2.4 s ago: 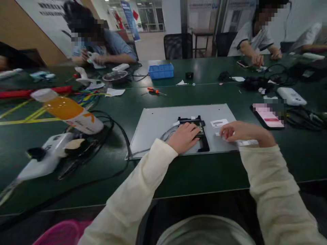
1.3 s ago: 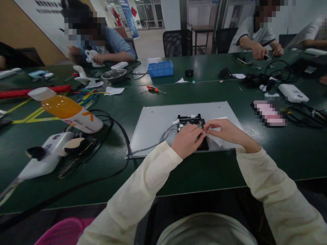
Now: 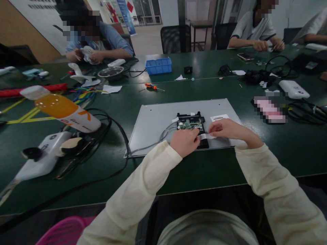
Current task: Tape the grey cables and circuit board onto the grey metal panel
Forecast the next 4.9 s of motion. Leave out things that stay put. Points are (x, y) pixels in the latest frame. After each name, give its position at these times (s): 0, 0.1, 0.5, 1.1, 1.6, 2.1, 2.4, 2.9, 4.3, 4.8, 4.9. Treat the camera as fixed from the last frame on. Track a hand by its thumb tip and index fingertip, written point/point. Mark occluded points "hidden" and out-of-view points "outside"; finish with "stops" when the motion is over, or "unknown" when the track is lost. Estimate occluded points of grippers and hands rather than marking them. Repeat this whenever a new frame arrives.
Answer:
long white tape strip: (206, 136) (207, 136) (210, 136) (211, 136) (211, 136) (209, 135) (207, 136) (207, 136) (202, 134) (216, 116) (219, 115)
short white tape piece: (175, 120) (175, 120) (175, 120) (175, 120) (175, 120) (175, 120) (175, 120) (175, 120) (171, 117) (168, 118) (165, 118)
left hand: (198, 137)/(195, 138) (199, 137)/(196, 136) (201, 140)/(208, 138) (201, 139)/(208, 138) (201, 139)/(209, 138) (198, 135)/(209, 129) (185, 121)/(193, 115) (167, 118)/(169, 114) (176, 119)/(174, 119) (170, 118)/(170, 119) (167, 118)/(168, 119)
right hand: (211, 135)/(209, 135) (211, 135)/(209, 135) (212, 135)/(209, 134) (210, 134)/(207, 136) (210, 134)/(209, 135) (214, 126)/(212, 127) (219, 116)/(215, 118) (215, 118)/(212, 120) (206, 139)/(207, 135) (218, 118)/(219, 119) (221, 117)/(222, 114)

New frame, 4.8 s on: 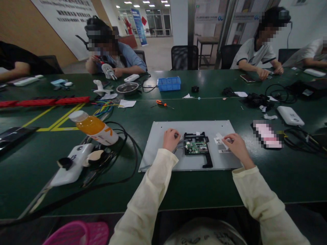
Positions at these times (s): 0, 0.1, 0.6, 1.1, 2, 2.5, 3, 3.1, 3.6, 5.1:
short white tape piece: (198, 133) (198, 133) (198, 133) (205, 129) (213, 130) stops
left hand: (180, 135)/(180, 136) (178, 135)/(178, 136) (188, 138)/(187, 129) (194, 146)/(193, 134) (194, 144)/(192, 132) (177, 137)/(177, 133) (177, 138)/(179, 134) (176, 137)/(179, 133) (182, 136)/(183, 136) (185, 136)/(185, 140)
right hand: (223, 140)/(223, 140) (225, 139)/(226, 135) (200, 137)/(197, 132) (206, 131)/(203, 129) (200, 135)/(196, 131) (204, 134)/(198, 131) stops

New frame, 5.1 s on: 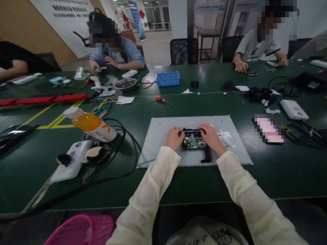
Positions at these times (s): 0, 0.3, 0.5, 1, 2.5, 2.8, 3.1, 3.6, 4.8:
long white tape strip: (224, 137) (224, 137) (224, 137) (224, 137) (224, 137) (224, 137) (224, 137) hidden (209, 155)
short white tape piece: (212, 125) (212, 125) (212, 125) (212, 126) (198, 129) stops
left hand: (183, 132)/(183, 136) (182, 131)/(183, 134) (183, 129)/(183, 134) (179, 130)/(180, 132) (202, 148)/(203, 141) (202, 148)/(204, 140) (202, 148)/(203, 140) (202, 148)/(203, 140) (202, 158)/(204, 147)
right hand: (202, 130)/(196, 129) (202, 130)/(196, 129) (202, 130)/(196, 128) (213, 127)/(209, 124) (198, 131)/(196, 132) (199, 131)/(195, 131) (200, 129)/(196, 130) (209, 127)/(204, 125) (215, 146)/(215, 145)

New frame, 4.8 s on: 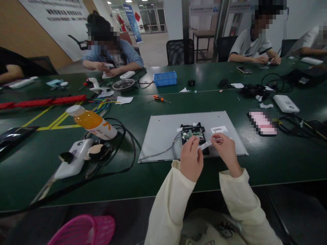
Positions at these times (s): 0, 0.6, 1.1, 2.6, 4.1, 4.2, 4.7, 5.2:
long white tape strip: (205, 145) (206, 144) (204, 145) (210, 149) (209, 153) (208, 152) (209, 151) (205, 152)
left hand: (199, 149)/(201, 139) (183, 157)/(185, 150) (172, 159)/(171, 148) (169, 157)/(158, 145) (164, 155)/(155, 147) (164, 155)/(154, 147) (213, 165)/(211, 151) (208, 165)/(209, 152)
right hand: (212, 139)/(212, 139) (211, 142)/(210, 141) (211, 143)/(209, 142) (220, 147)/(217, 143) (217, 151)/(215, 149) (217, 150)/(215, 147) (214, 149)/(210, 147) (211, 164)/(207, 152)

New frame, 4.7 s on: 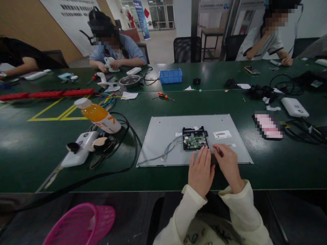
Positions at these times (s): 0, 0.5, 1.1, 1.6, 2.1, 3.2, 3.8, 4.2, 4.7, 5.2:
long white tape strip: (210, 150) (205, 150) (208, 145) (207, 144) (205, 151) (205, 156) (206, 158) (209, 157) (212, 155) (220, 153)
left hand: (213, 165)/(212, 151) (208, 165)/(210, 152) (206, 167)/(209, 152) (206, 166)/(209, 151) (208, 169)/(208, 154) (209, 170)/(210, 156) stops
right hand: (215, 149)/(211, 147) (211, 164)/(208, 151) (208, 167)/(208, 151) (208, 166)/(207, 150) (210, 166)/(208, 153) (211, 168)/(210, 153) (211, 168)/(210, 153) (214, 167)/(212, 153) (227, 158)/(220, 148) (236, 156)/(233, 145)

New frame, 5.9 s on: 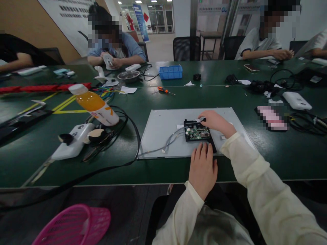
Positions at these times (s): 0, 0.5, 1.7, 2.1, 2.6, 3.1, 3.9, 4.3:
short white tape piece: (180, 127) (180, 127) (176, 122) (175, 122) (230, 122) (211, 131) (228, 131) (220, 130)
short white tape piece: (200, 120) (217, 114) hidden hidden hidden hidden hidden hidden
right hand: (203, 120)/(198, 119) (214, 114)/(210, 114) (179, 125)/(177, 125) (179, 122)/(175, 121) (233, 124)/(228, 119) (216, 135)/(213, 132) (234, 131)/(229, 130) (224, 135)/(217, 131)

